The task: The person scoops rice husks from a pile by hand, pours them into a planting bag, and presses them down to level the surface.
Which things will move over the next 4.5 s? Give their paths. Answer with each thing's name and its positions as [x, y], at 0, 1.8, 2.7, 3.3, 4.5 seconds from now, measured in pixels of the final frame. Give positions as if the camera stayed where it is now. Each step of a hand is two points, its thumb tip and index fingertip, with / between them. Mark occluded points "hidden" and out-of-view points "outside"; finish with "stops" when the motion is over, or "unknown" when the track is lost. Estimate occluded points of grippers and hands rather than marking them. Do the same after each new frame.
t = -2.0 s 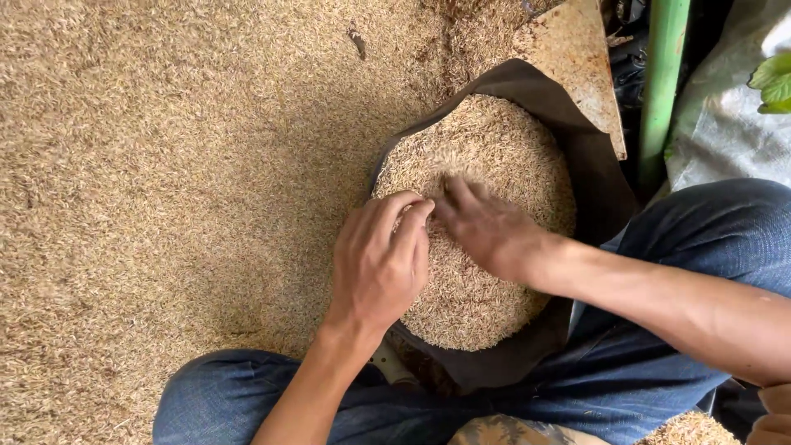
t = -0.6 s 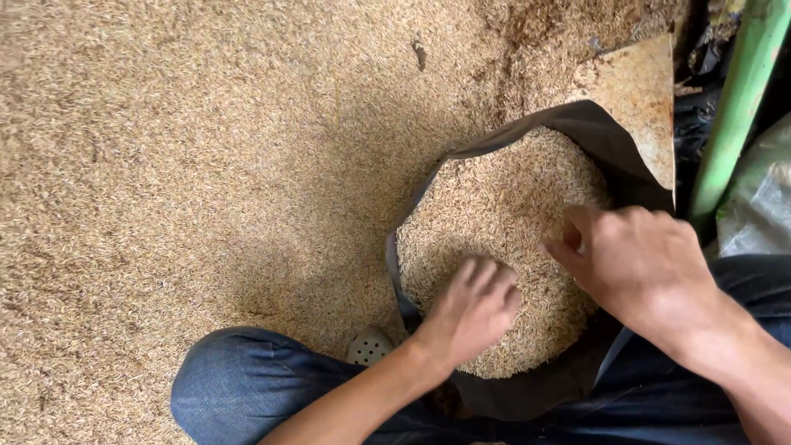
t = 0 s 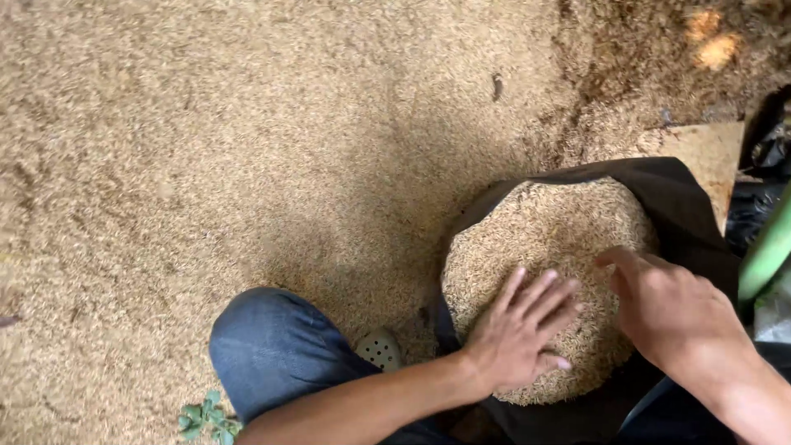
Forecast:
left hand: [576, 364]/[585, 303] [60, 261]/outside [223, 137]/[216, 144] [228, 154]/[234, 130] [282, 153]/[288, 169]
right hand: [622, 284]/[614, 258] [538, 156]/[532, 151] outside [305, 68]/[323, 30] [296, 100]/[305, 86]

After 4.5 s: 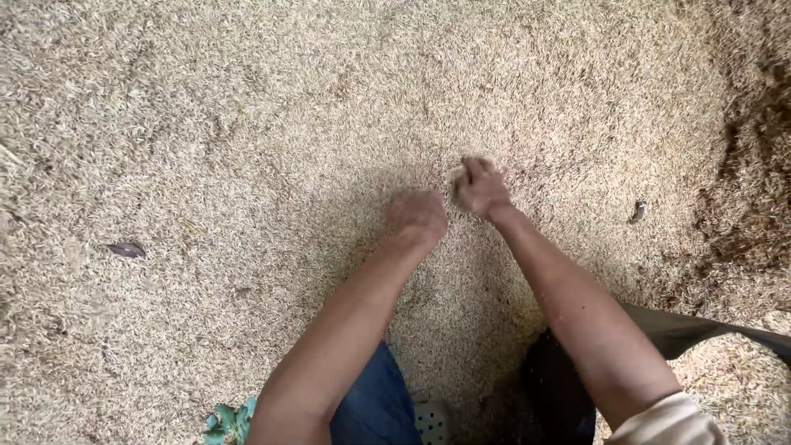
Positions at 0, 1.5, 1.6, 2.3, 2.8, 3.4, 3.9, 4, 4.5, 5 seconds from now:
handful of rice husks: hidden [418, 202] [423, 203] [457, 189] [473, 195] [479, 185] [541, 202] [571, 224] outside outside
left hand: [428, 210]/[426, 225] [404, 222]/[413, 218] [405, 216]/[415, 210] [418, 186]/[428, 175] [422, 187]/[430, 174] [433, 183]/[439, 169] [483, 195]/[510, 167] [514, 210]/[559, 170] [735, 404]/[779, 393] [753, 423]/[760, 414]
right hand: [458, 172]/[464, 162] [442, 195]/[447, 196] [456, 185]/[449, 193] [504, 181]/[491, 187] [520, 191]/[505, 207] [534, 174]/[522, 168] [611, 196]/[575, 171] [640, 220]/[607, 189] outside outside

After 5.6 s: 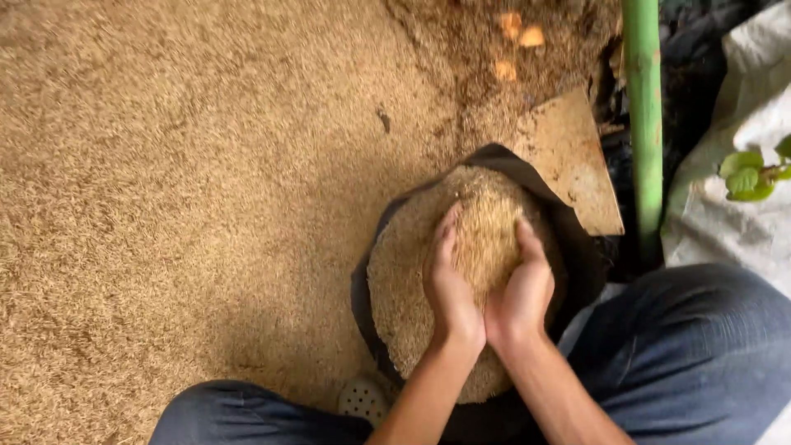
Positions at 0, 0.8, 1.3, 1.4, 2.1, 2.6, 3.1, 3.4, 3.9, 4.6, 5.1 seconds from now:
handful of rice husks: [486, 241] [418, 325] [478, 318] [490, 307] [510, 274] [519, 179] hidden hidden hidden hidden hidden
left hand: [441, 221]/[455, 200] [390, 320]/[412, 304] [470, 322]/[463, 291] [478, 313]/[471, 286] [496, 290]/[486, 256] [487, 174]/[506, 137] [451, 264]/[472, 235] [420, 260]/[447, 237] [440, 253]/[445, 231] [243, 285]/[209, 295] [242, 298]/[255, 323]
right hand: [519, 218]/[495, 204] [451, 306]/[425, 283] [507, 319]/[497, 290] [516, 313]/[507, 285] [518, 292]/[528, 260] [535, 192]/[531, 174] [486, 262]/[483, 241] [501, 242]/[504, 223] [512, 241]/[501, 236] [283, 340]/[278, 320] [251, 254]/[258, 230]

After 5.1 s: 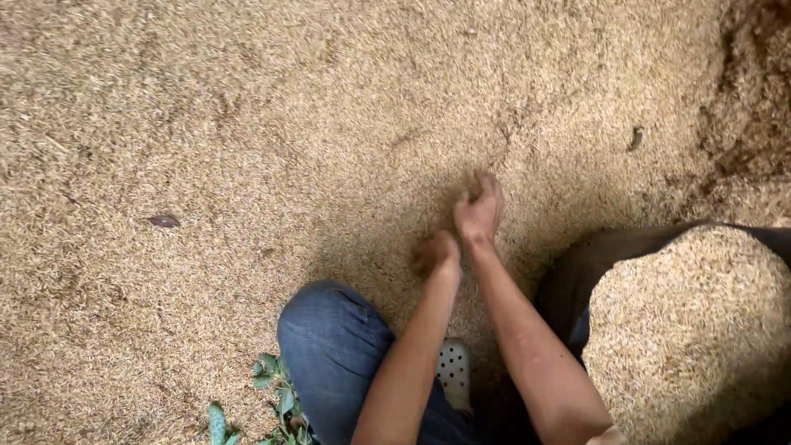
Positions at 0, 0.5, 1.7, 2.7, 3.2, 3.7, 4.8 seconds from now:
handful of rice husks: hidden [440, 211] [481, 186] outside outside [767, 327] outside
left hand: [436, 220]/[423, 245] [417, 201]/[426, 213] [432, 178]/[461, 145] outside outside/[787, 227] [773, 320]/[756, 293] outside
right hand: [463, 187]/[479, 170] [448, 202]/[462, 193] [545, 164]/[522, 144] outside outside [780, 327]/[776, 309] outside

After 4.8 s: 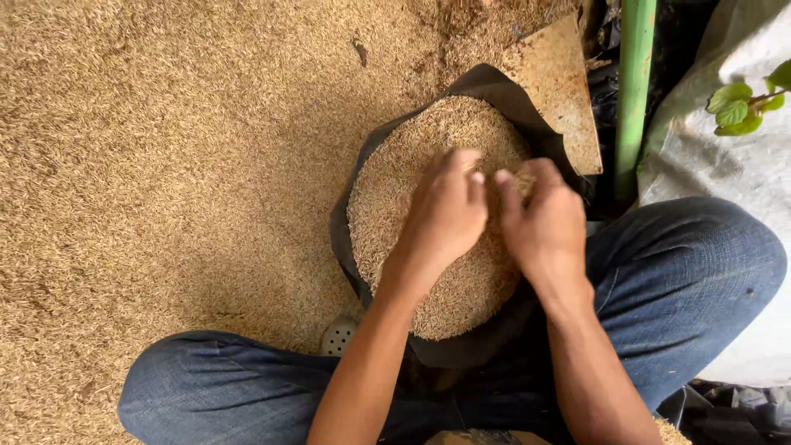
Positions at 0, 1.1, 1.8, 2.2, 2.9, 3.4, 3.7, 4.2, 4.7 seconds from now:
left hand: [473, 182]/[472, 165] [349, 178]/[314, 152] [122, 254]/[134, 256] [127, 252]/[123, 252] [103, 229]/[111, 266] [130, 250]/[126, 247] [166, 242]/[161, 243] [202, 232]/[174, 233] [236, 234]/[225, 236]
right hand: [505, 178]/[515, 170] [523, 171]/[532, 179] [97, 119]/[55, 70] [13, 137]/[6, 80] [76, 216]/[80, 198] [135, 218]/[142, 196] [203, 263]/[168, 219] [254, 215]/[272, 180] [291, 224]/[312, 227]

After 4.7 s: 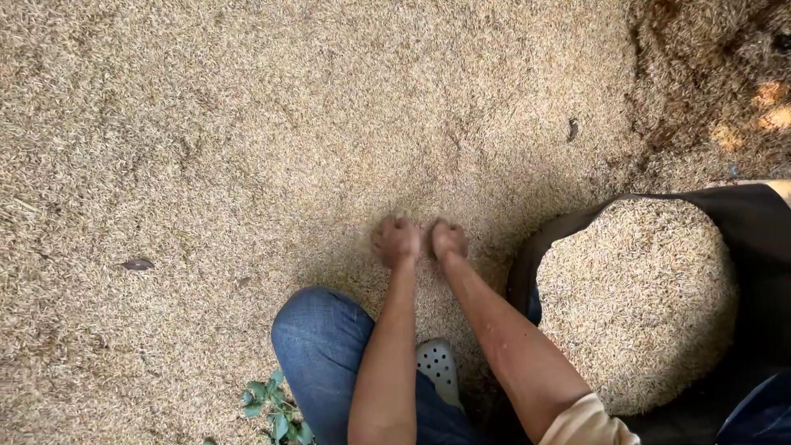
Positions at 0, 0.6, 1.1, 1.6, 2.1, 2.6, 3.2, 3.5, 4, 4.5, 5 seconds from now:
handful of rice husks: hidden [421, 208] [419, 186] [574, 219] [698, 282] [710, 247] [621, 281] [628, 328] [710, 298] hidden hidden
left hand: [395, 211]/[383, 209] [401, 208]/[405, 206] [380, 178]/[380, 169] [507, 203]/[532, 164] [717, 265]/[700, 244] [706, 246]/[694, 220] [605, 273]/[602, 246] [622, 318]/[595, 306] [697, 280]/[678, 250] [666, 273]/[666, 227] [606, 295]/[605, 248]
right hand: [441, 221]/[452, 231] [439, 209]/[443, 209] [457, 160]/[457, 162] [671, 207]/[622, 174] [753, 278]/[723, 260] [715, 258]/[692, 247] [618, 287]/[614, 276] [632, 344]/[650, 360] [745, 314]/[762, 296] [701, 285]/[756, 253] [646, 269]/[681, 225]

